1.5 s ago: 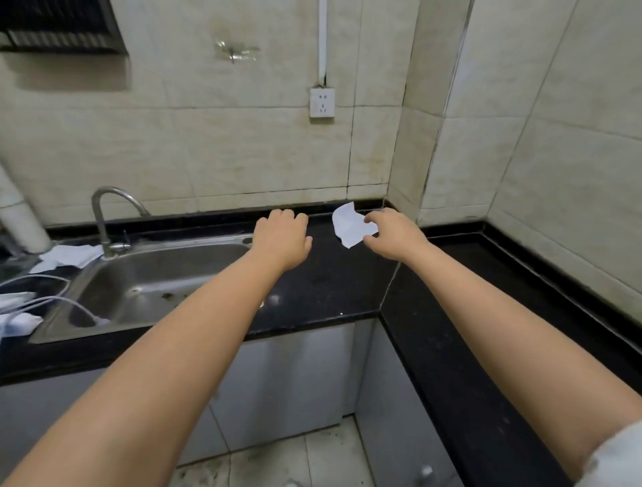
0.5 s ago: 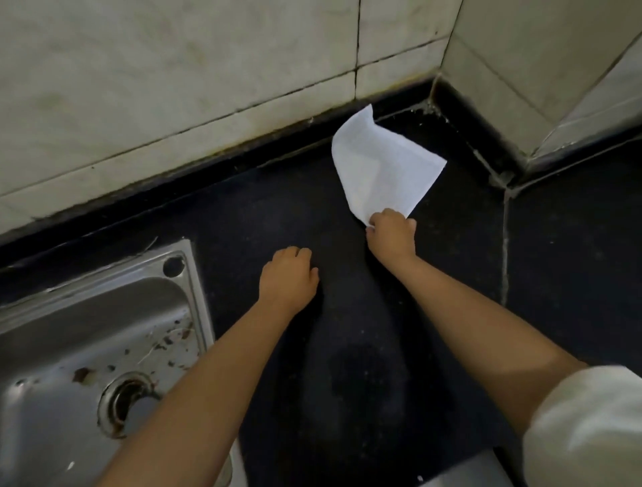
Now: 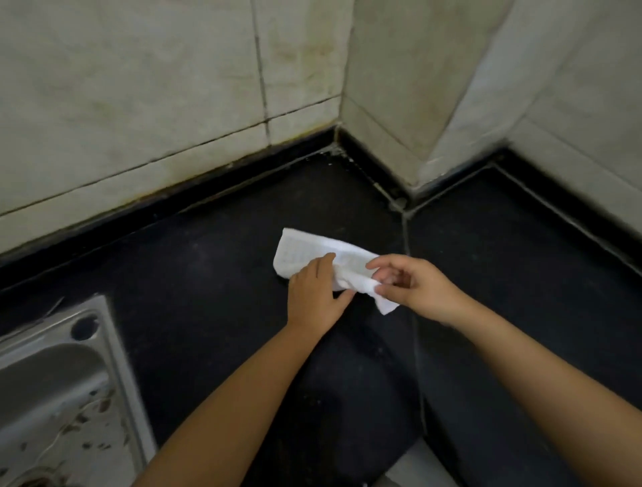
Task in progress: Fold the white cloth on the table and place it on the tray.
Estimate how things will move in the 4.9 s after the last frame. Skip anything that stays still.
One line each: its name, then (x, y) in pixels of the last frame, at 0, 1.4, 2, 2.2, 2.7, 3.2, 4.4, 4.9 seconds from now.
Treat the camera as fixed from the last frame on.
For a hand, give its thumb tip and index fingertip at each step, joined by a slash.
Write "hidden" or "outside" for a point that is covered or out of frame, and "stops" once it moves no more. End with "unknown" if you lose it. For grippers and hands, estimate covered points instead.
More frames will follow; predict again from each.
white cloth: (336, 263) outside outside outside outside outside (601, 458) (609, 459)
left hand: (350, 288)/(331, 258) outside (573, 405)/(555, 398) (564, 405)/(559, 396) outside (532, 447)/(538, 424) (469, 380)/(470, 353) (484, 399)/(492, 378)
right hand: (372, 289)/(361, 271) outside outside outside outside outside (538, 460)/(553, 460) (569, 476)/(566, 440)

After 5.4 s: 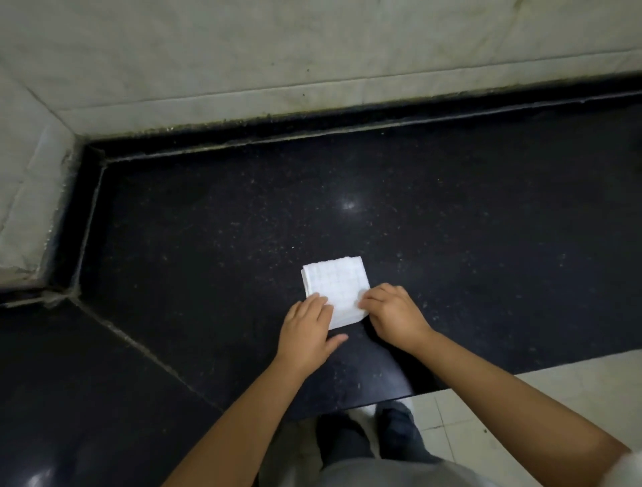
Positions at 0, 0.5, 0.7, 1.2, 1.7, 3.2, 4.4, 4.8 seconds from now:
white cloth: (337, 290) (572, 319) outside outside outside outside hidden hidden
left hand: (340, 351)/(326, 322) (548, 302)/(537, 294) outside outside outside outside unknown
right hand: (373, 319)/(363, 321) (631, 317)/(598, 302) outside outside outside outside unknown

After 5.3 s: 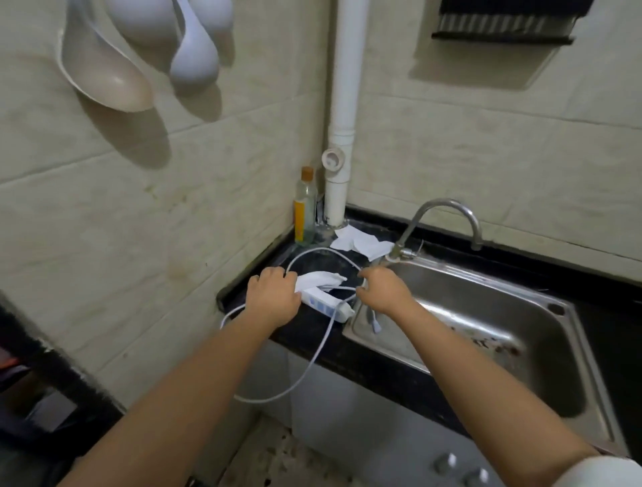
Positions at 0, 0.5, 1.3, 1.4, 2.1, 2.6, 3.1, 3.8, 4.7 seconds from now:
white cloth: (316, 280) (314, 279) (441, 291) (490, 320) hidden outside outside outside outside
left hand: (299, 288)/(291, 274) (303, 272)/(299, 263) (409, 250)/(404, 256) (462, 266)/(462, 269) outside outside outside outside outside
right hand: (360, 287)/(362, 282) (336, 277)/(334, 277) (479, 269)/(475, 269) (548, 296)/(541, 295) unknown

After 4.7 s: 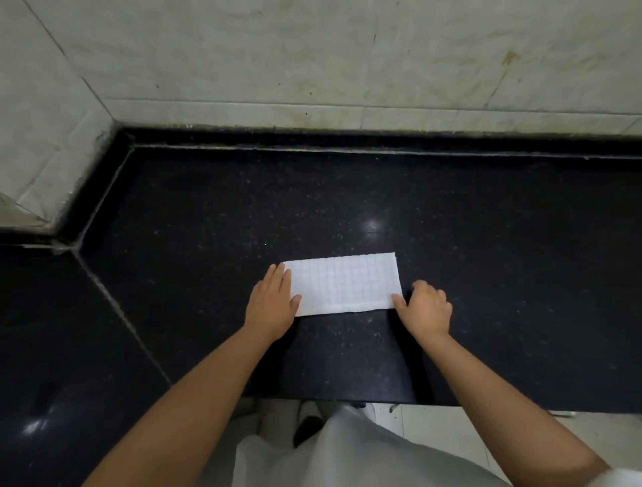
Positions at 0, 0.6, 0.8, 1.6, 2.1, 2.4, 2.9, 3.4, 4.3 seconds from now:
white cloth: (342, 284) (341, 284) (338, 282) (305, 284) (297, 282) (304, 284) (306, 283) (436, 317) outside
left hand: (296, 290)/(283, 263) (306, 290)/(288, 263) (306, 289)/(288, 262) (229, 332)/(223, 320) (230, 337)/(231, 328) (229, 341)/(230, 329) (307, 320)/(300, 294) (409, 323)/(412, 319) outside
right hand: (397, 292)/(414, 288) (397, 299)/(408, 289) (399, 293)/(398, 285) (302, 331)/(295, 322) (314, 280)/(310, 279) (297, 323)/(300, 311) (337, 311)/(330, 313) (471, 332)/(453, 327) outside

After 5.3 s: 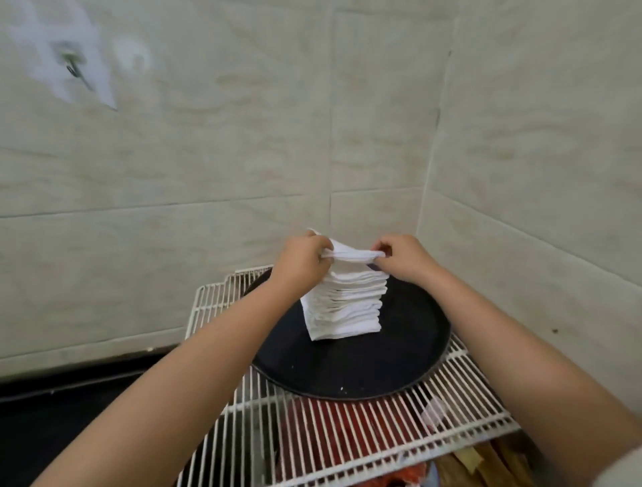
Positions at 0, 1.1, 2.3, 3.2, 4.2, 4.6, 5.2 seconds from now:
white cloth: (346, 252) (308, 304) hidden hidden hidden hidden hidden
left hand: (329, 254)/(330, 245) outside unknown
right hand: (378, 259)/(372, 257) outside unknown

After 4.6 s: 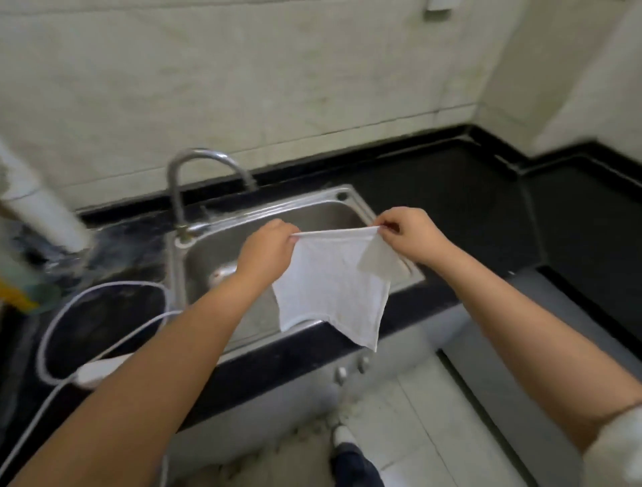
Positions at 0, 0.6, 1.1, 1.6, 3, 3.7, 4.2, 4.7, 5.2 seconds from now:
white cloth: (333, 281) outside outside outside outside outside outside outside outside
left hand: (292, 231)/(295, 231) outside (612, 270)/(612, 275) (625, 264)/(613, 270) outside (632, 262)/(629, 243) (582, 258)/(580, 240) (594, 268)/(587, 260) (624, 315)/(629, 304)
right hand: (383, 225)/(373, 226) outside outside outside outside outside (640, 287)/(633, 292) outside outside

